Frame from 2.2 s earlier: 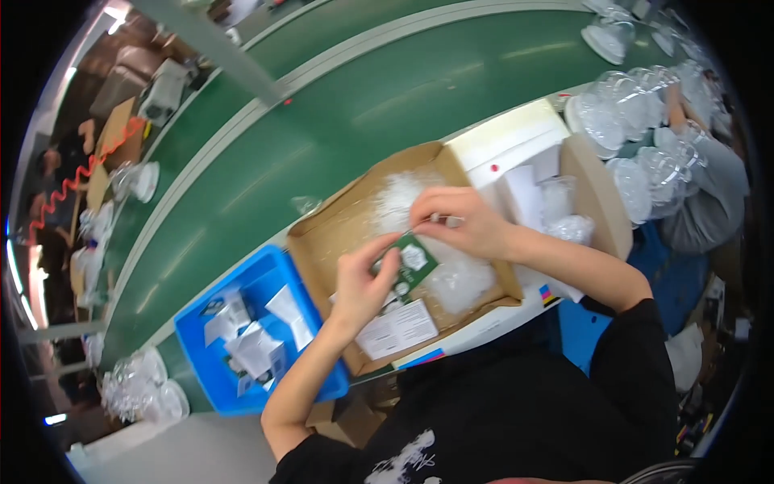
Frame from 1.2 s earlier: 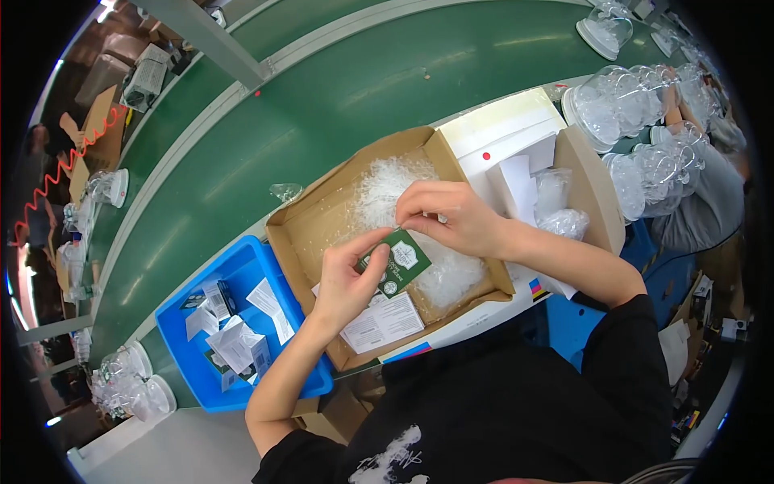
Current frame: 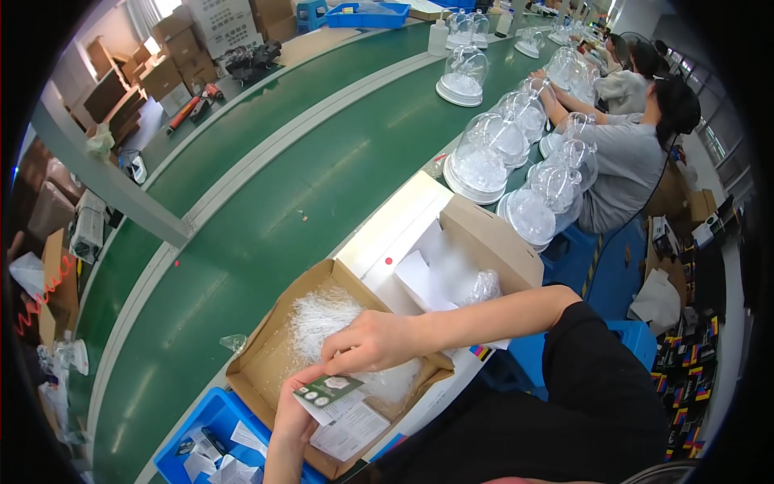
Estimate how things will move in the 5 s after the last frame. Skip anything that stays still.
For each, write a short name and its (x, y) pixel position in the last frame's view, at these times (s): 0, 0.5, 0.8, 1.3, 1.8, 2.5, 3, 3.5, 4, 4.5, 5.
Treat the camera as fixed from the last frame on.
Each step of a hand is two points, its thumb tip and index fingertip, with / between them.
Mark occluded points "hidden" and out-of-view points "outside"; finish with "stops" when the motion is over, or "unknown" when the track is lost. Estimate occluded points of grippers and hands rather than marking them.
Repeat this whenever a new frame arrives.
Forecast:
green folded hang tag: (328, 392) (372, 391) (373, 390) (366, 387) (358, 394) (366, 388) (373, 373) (362, 378) (336, 366) (349, 400) (359, 374)
thin clear plastic tag fastener: hidden hidden hidden hidden hidden (335, 367) (336, 360) (333, 362) (321, 345) (337, 380) (331, 356)
left hand: (323, 373)/(335, 364) (340, 378)/(348, 370) (339, 377)/(346, 375) (334, 374)/(342, 384) (335, 370)/(339, 365) (340, 374)/(338, 369) (341, 378)/(337, 369) (323, 379)/(332, 371) (285, 368)/(302, 364) (316, 372)/(329, 377) (326, 373)/(332, 356)
right hand: (344, 370)/(333, 370) (353, 371)/(345, 373) (353, 375)/(345, 373) (356, 376)/(351, 374) (350, 379)/(339, 376) (339, 363)/(324, 347) (338, 345)/(321, 345) (341, 350)/(333, 350) (342, 335)/(331, 337) (352, 382)/(350, 375) (342, 358)/(341, 352)

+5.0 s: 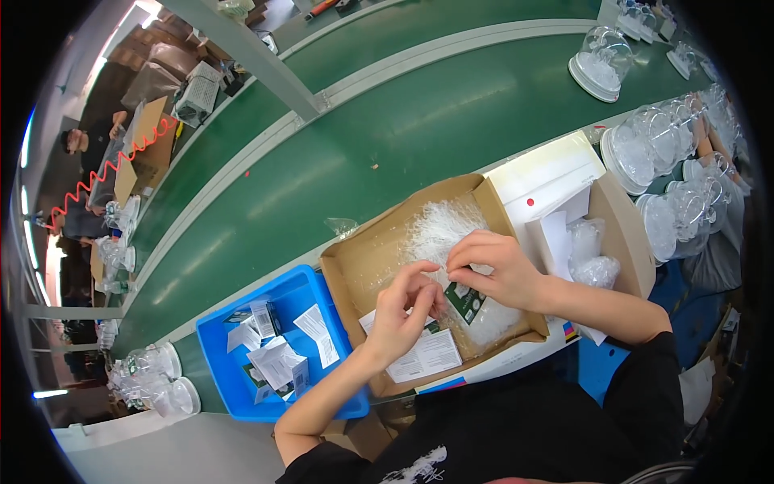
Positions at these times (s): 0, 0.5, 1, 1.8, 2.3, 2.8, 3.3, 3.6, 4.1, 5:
thin clear plastic tag fastener: (444, 271) (448, 288) (443, 293) (456, 286) (457, 290) (456, 287) (453, 285) (454, 285) (454, 287) (449, 290)
left hand: (430, 287)/(444, 272) (442, 294)/(449, 288) (439, 297)/(442, 293) (450, 290)/(452, 287) (450, 295)/(453, 289) (449, 291)/(451, 284) (447, 293)/(449, 285) (449, 296)/(449, 287) (449, 296)/(451, 288) (442, 297)/(445, 289)
right hand: (455, 278)/(456, 271) (456, 293)/(455, 283) (452, 301)/(453, 292) (460, 292)/(463, 282) (459, 298)/(466, 286) (463, 290)/(463, 285) (462, 289)/(464, 284) (463, 291)/(465, 287) (461, 290)/(462, 285) (457, 297)/(461, 289)

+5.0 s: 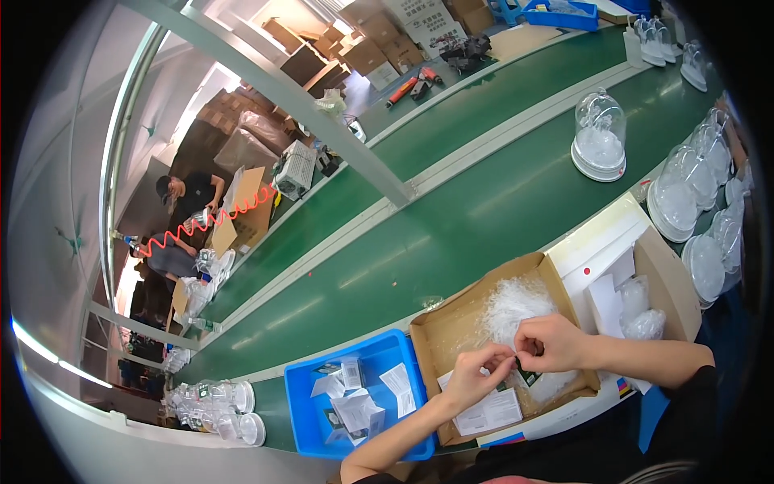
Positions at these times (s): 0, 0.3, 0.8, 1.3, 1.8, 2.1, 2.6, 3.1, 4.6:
green folded hang tag: (527, 374) (528, 374) (528, 373) (521, 356) (502, 356) (508, 359) (510, 363) stops
thin clear plastic tag fastener: (515, 353) (518, 352) (520, 353) (522, 340) (516, 348) (527, 337) (523, 346) (529, 336) (522, 336)
left hand: (510, 360)/(512, 353) (510, 361)/(513, 354) (510, 360)/(515, 351) (511, 363)/(496, 319) (507, 358)/(512, 338) (506, 355)/(508, 342) (507, 362)/(509, 354) (507, 360)/(508, 351) (504, 358)/(508, 339)
right hand: (521, 359)/(525, 352) (522, 361)/(526, 352) (525, 359)/(528, 352) (531, 345)/(532, 343) (528, 353)/(528, 349) (531, 335)/(532, 335) (525, 349)/(529, 343) (530, 335)/(533, 335) (526, 338)/(527, 336)

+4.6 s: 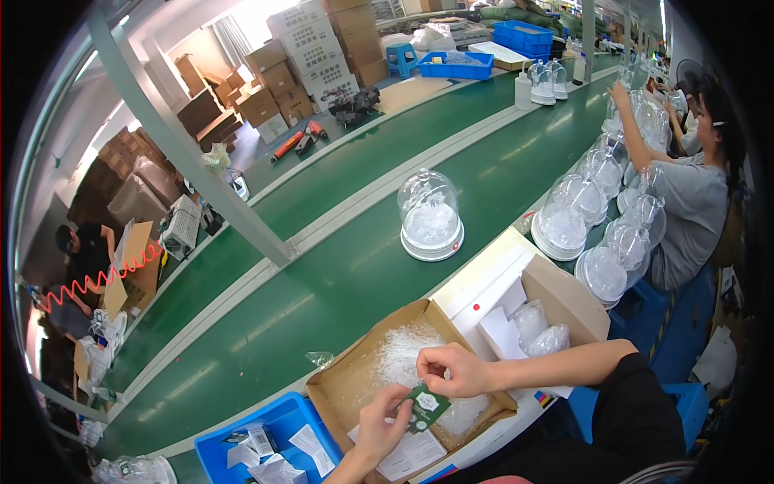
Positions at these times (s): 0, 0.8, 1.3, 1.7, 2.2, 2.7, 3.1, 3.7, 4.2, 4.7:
green folded hang tag: (423, 407) (429, 412) (430, 412) (430, 412) (424, 406) (411, 415) (398, 401) (365, 249) (357, 251) (349, 255)
thin clear plastic tag fastener: (422, 379) (424, 384) (424, 387) (425, 386) (419, 378) hidden hidden hidden (354, 220) (345, 222)
left hand: (409, 402)/(408, 384) (414, 405)/(419, 389) (415, 405)/(419, 390) (415, 404)/(419, 389) (411, 397)/(413, 382) (401, 395)/(406, 385) (394, 378)/(393, 368) (360, 228)/(356, 216) (354, 225)/(348, 212) (346, 232)/(344, 213)
right hand: (427, 380)/(428, 378) (425, 384)/(429, 379) (426, 384)/(428, 381) (427, 383)/(428, 380) (423, 377)/(426, 374) (418, 388)/(423, 379) (413, 365)/(417, 355) (367, 218)/(375, 216) (360, 219)/(370, 222) (351, 227)/(361, 226)

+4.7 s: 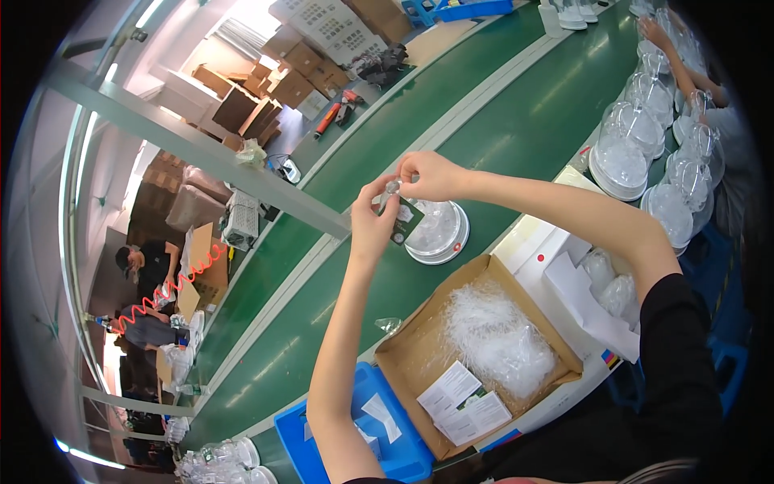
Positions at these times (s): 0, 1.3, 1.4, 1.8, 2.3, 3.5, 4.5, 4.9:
green folded hang tag: (404, 219) (414, 222) (415, 222) (402, 225) (388, 229) (330, 146) hidden hidden
clear dome with white base: (431, 225) (431, 225) (431, 225) (431, 225) (404, 237) (352, 163) (278, 273) (278, 273)
left hand: (397, 196)/(392, 177) (405, 198)/(402, 190) (402, 198)/(401, 191) (396, 205)/(393, 197) (385, 202)/(370, 193) (326, 146)/(313, 152) (354, 372)/(353, 375) (444, 392)/(433, 372)
right hand: (402, 191)/(413, 187) (413, 183)/(401, 189) (411, 184)/(399, 189) (416, 181)/(416, 185) (540, 283)/(538, 281) (589, 351)/(584, 343) (507, 312)/(508, 304) (498, 309)/(502, 302)

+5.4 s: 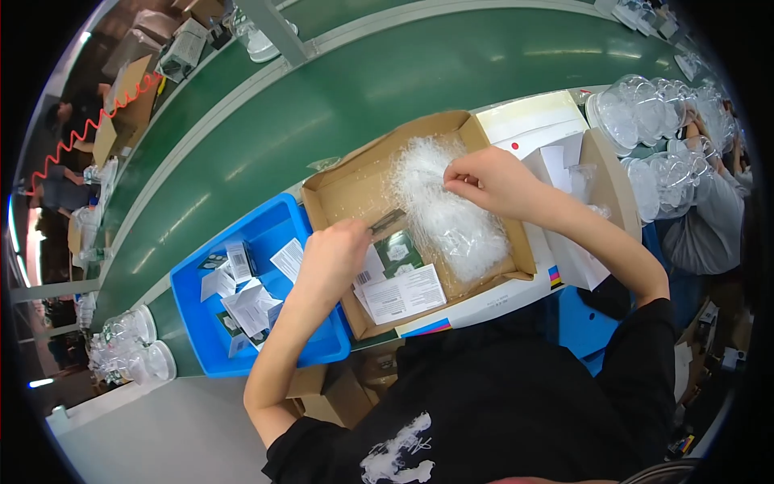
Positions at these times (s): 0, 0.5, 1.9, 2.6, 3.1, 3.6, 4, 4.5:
green folded hang tag: (382, 226) (382, 215) (415, 233) (422, 228) (425, 231) (431, 241) (421, 239) (407, 247)
thin clear plastic tag fastener: (441, 189) (433, 186) (420, 196) (416, 207) (416, 207) (427, 221) (418, 214) hidden
left hand: (370, 241)/(360, 237) (365, 209)/(359, 214) (397, 231)/(397, 218) (395, 232)/(396, 220) (397, 233)/(398, 220) (410, 237)/(410, 225) (410, 236)/(411, 222) (384, 242)/(387, 237)
right hand: (453, 187)/(453, 184) (442, 185)/(442, 187) (430, 187)/(426, 189) (428, 196)/(424, 198) (429, 195)/(424, 197) (435, 207)/(433, 208) (427, 204)/(426, 204) (399, 202)/(398, 202)

